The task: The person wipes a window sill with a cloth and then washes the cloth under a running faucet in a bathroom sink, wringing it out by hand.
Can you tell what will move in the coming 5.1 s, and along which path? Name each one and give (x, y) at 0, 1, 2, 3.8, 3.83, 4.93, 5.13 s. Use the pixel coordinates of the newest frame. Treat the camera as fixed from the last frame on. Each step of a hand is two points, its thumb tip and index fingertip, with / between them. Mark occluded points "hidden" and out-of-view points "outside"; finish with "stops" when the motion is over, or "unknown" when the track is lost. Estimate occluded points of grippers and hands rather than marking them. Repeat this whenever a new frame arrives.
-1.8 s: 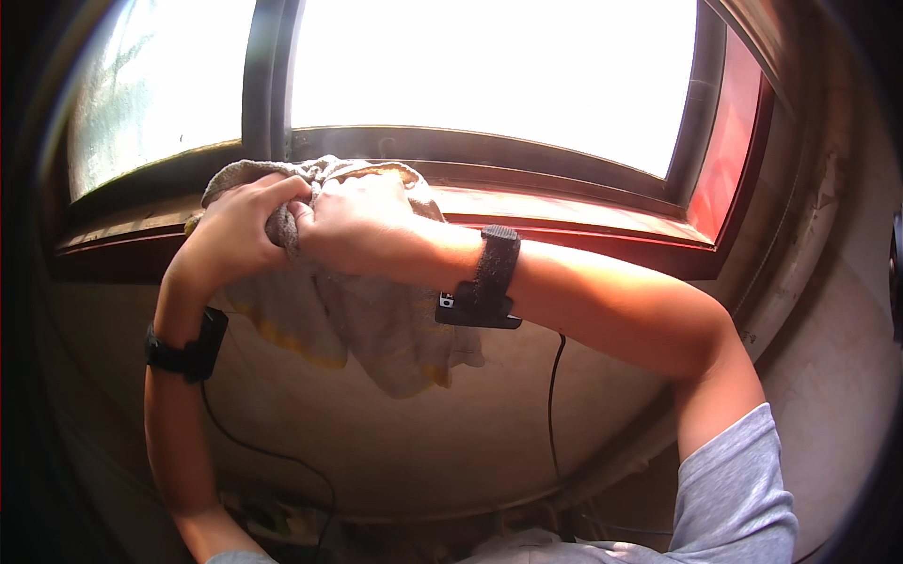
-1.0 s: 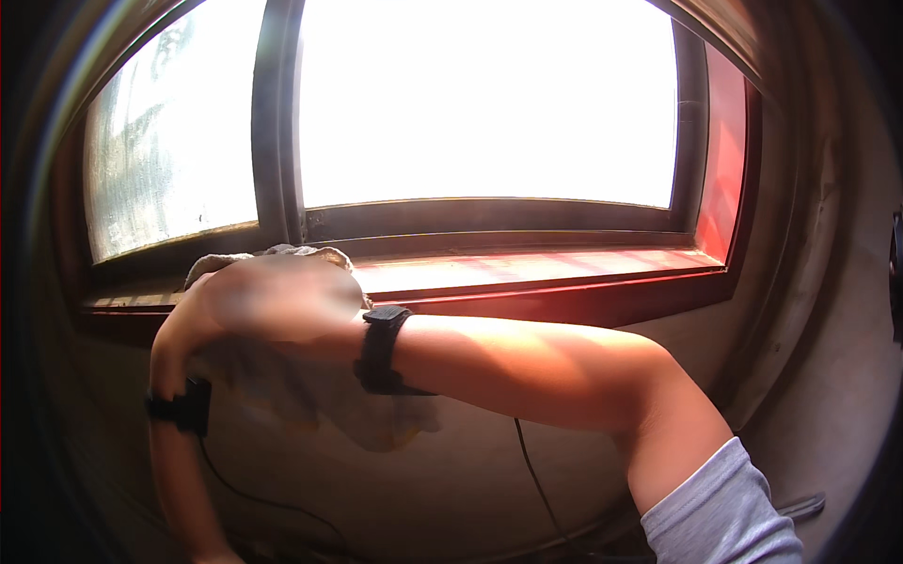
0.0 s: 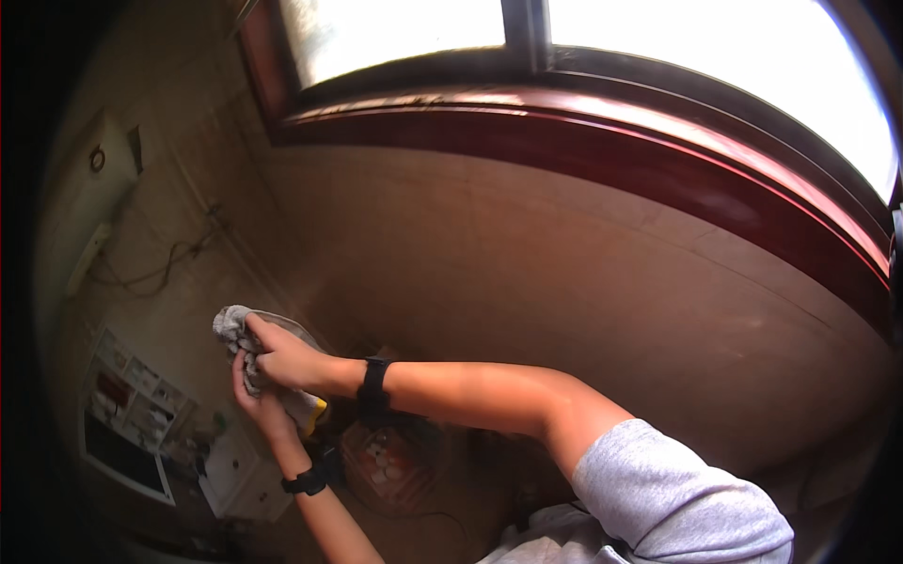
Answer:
gray cloth with yellow trim: (261, 352) (388, 363) (392, 110) (433, 357) (436, 356) (479, 332) (485, 320)
left hand: (272, 367)/(246, 340) (440, 406)/(429, 366) (363, 91)/(351, 64) outside outside outside outside
right hand: (264, 355)/(243, 327) (392, 312)/(377, 307) (393, 34)/(400, 33) (413, 299)/(411, 298) (419, 298)/(418, 295) (487, 245)/(474, 246) (497, 238)/(483, 239)

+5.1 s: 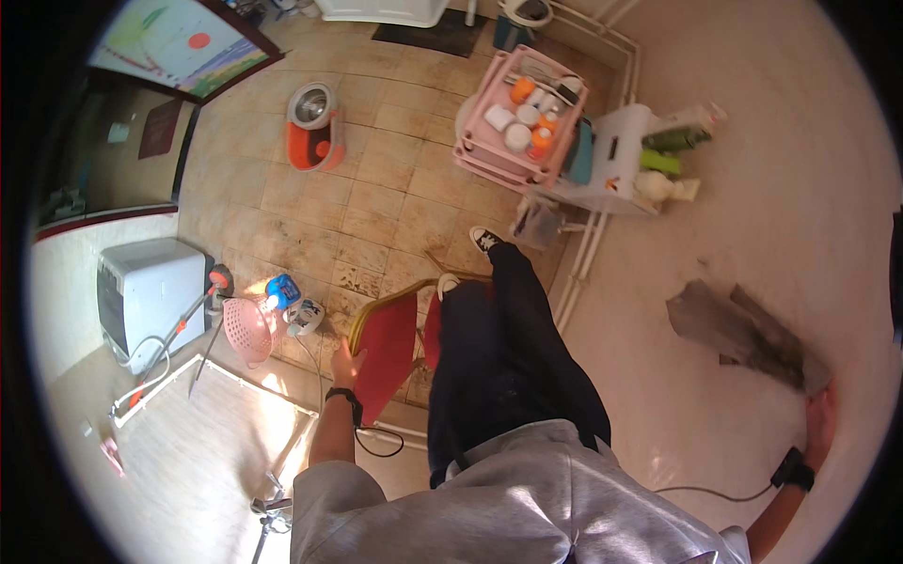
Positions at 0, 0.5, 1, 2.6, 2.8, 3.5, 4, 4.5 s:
gray cloth with yellow trim: (748, 336) (632, 231) outside outside outside outside outside outside
left hand: (368, 347)/(348, 332) (355, 355)/(347, 348) (346, 321)/(343, 320) outside outside outside outside outside
right hand: (827, 400)/(828, 372) (691, 215)/(687, 201) outside unknown

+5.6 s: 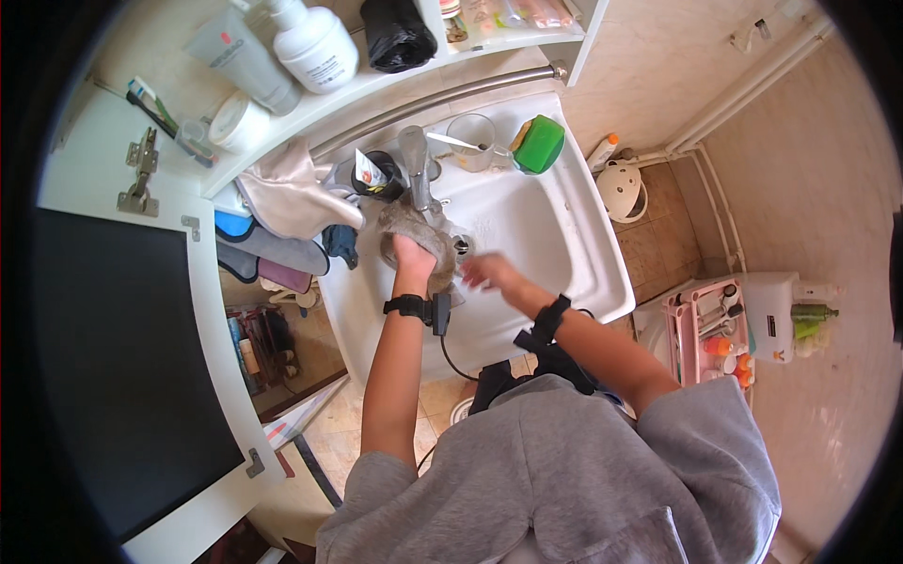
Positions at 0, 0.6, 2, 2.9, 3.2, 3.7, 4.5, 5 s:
gray cloth with yellow trim: (420, 240) (446, 217) (434, 220) (440, 226) (440, 233) (440, 235) (438, 222) (462, 241)
left hand: (399, 205)/(418, 194) (427, 204)/(440, 193) (425, 215)/(422, 206) (442, 228)/(435, 214) (418, 232)/(431, 230) (432, 206)/(433, 209) (411, 197)/(413, 201) (443, 218)/(448, 220)
right hand: (467, 257)/(460, 268) (459, 228)/(441, 226) (441, 205)/(428, 192) (442, 195)/(439, 196) (446, 197)/(431, 203) (449, 202)/(457, 207) (422, 191)/(424, 193) (454, 211)/(445, 215)

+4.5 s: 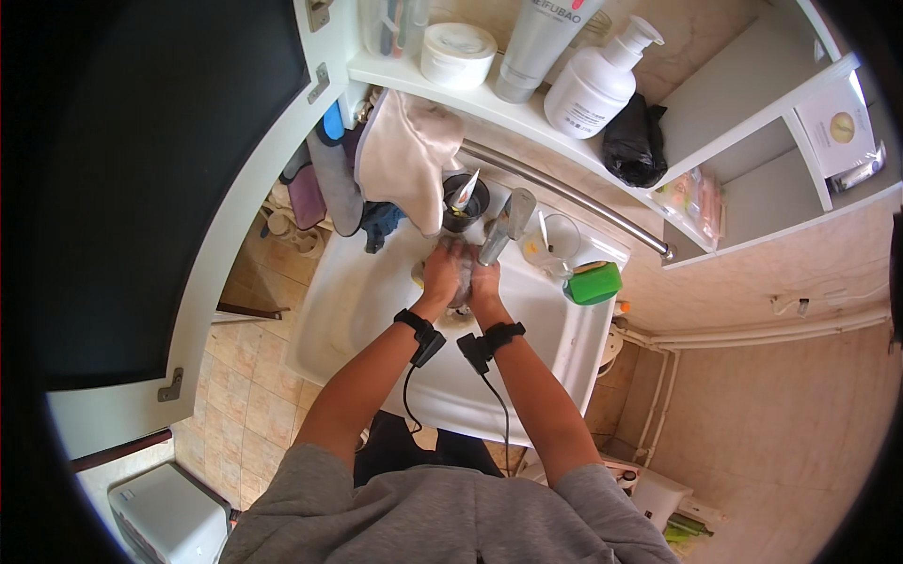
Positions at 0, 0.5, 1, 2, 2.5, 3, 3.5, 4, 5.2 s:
gray cloth with yellow trim: (460, 275) (470, 306) (473, 290) (454, 284) (469, 310) (463, 284) (475, 290) (446, 281) (465, 279)
left hand: (458, 238)/(453, 240) (471, 276)/(469, 279) (470, 249)/(467, 253) (443, 249)/(448, 259) (472, 259)/(467, 271) (465, 250)/(465, 262) (473, 255)/(475, 265) (450, 269)/(434, 251) (444, 255)/(447, 258)
right hand: (470, 241)/(466, 241) (484, 279)/(472, 274) (488, 261)/(474, 252) (458, 254)/(462, 250) (478, 268)/(476, 272) (470, 259)/(473, 249) (483, 262)/(484, 261) (434, 253)/(444, 258) (498, 264)/(473, 264)

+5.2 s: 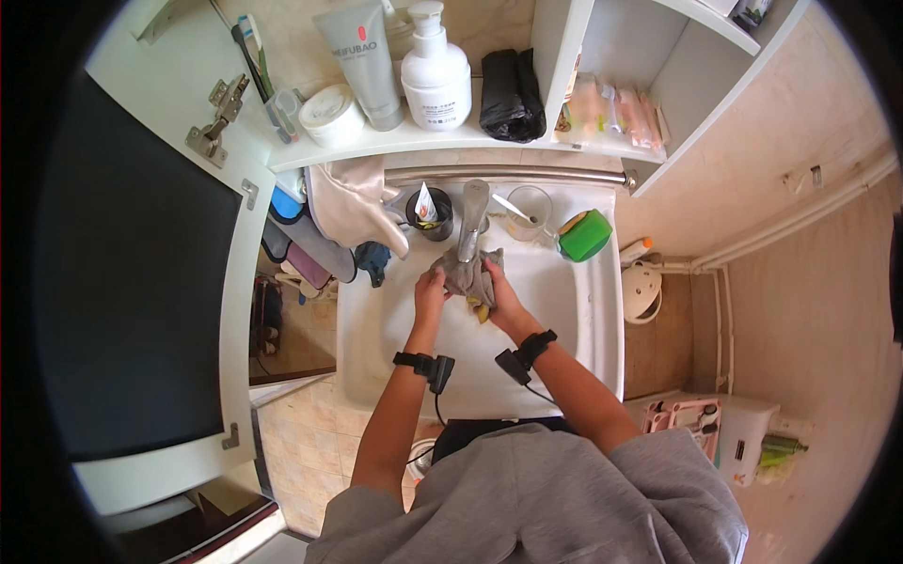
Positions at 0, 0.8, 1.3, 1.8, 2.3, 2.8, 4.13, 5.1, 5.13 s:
gray cloth with yellow trim: (468, 279) (494, 280) (484, 273) (463, 292) (452, 274) (468, 290) (469, 274) (465, 282) (463, 282)
left hand: (442, 266)/(448, 266) (494, 245)/(487, 247) (465, 246)/(466, 248) (455, 262)/(441, 262) (435, 262)/(440, 265) (450, 258)/(463, 264) (469, 251)/(458, 246) (467, 273)/(464, 275) (465, 273)/(460, 272)
right hand: (490, 254)/(468, 264) (494, 260)/(486, 264) (474, 251)/(483, 244) (462, 262)/(459, 263) (440, 274)/(458, 263) (469, 261)/(469, 260) (475, 240)/(470, 241) (479, 253)/(476, 250) (478, 254)/(475, 250)

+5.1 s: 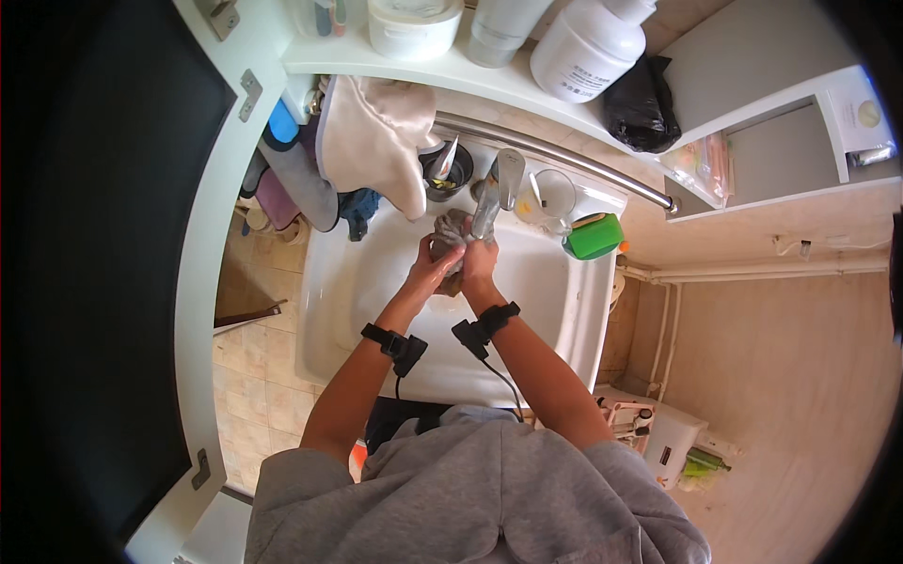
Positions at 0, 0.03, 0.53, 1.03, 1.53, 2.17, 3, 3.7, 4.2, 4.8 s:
gray cloth with yellow trim: (449, 248) (446, 247) (470, 254) (473, 250) (479, 260) (480, 253) (461, 270) (513, 308) (513, 299) (464, 265)
left hand: (459, 241)/(446, 239) (456, 240)/(443, 236) (468, 246)/(457, 242) (459, 238)/(440, 225) (462, 228)/(466, 218) (481, 218)/(474, 221) (444, 257)/(443, 245) (495, 315)/(498, 290) (495, 301)/(478, 272) (458, 230)/(452, 224)
right hand: (471, 220)/(465, 215) (469, 220)/(465, 214) (479, 237)/(475, 225) (481, 246)/(472, 230) (513, 237)/(480, 233) (481, 231)/(486, 222) (470, 253)/(472, 244) (534, 305)/(530, 287) (536, 304)/(532, 282) (471, 236)/(470, 244)

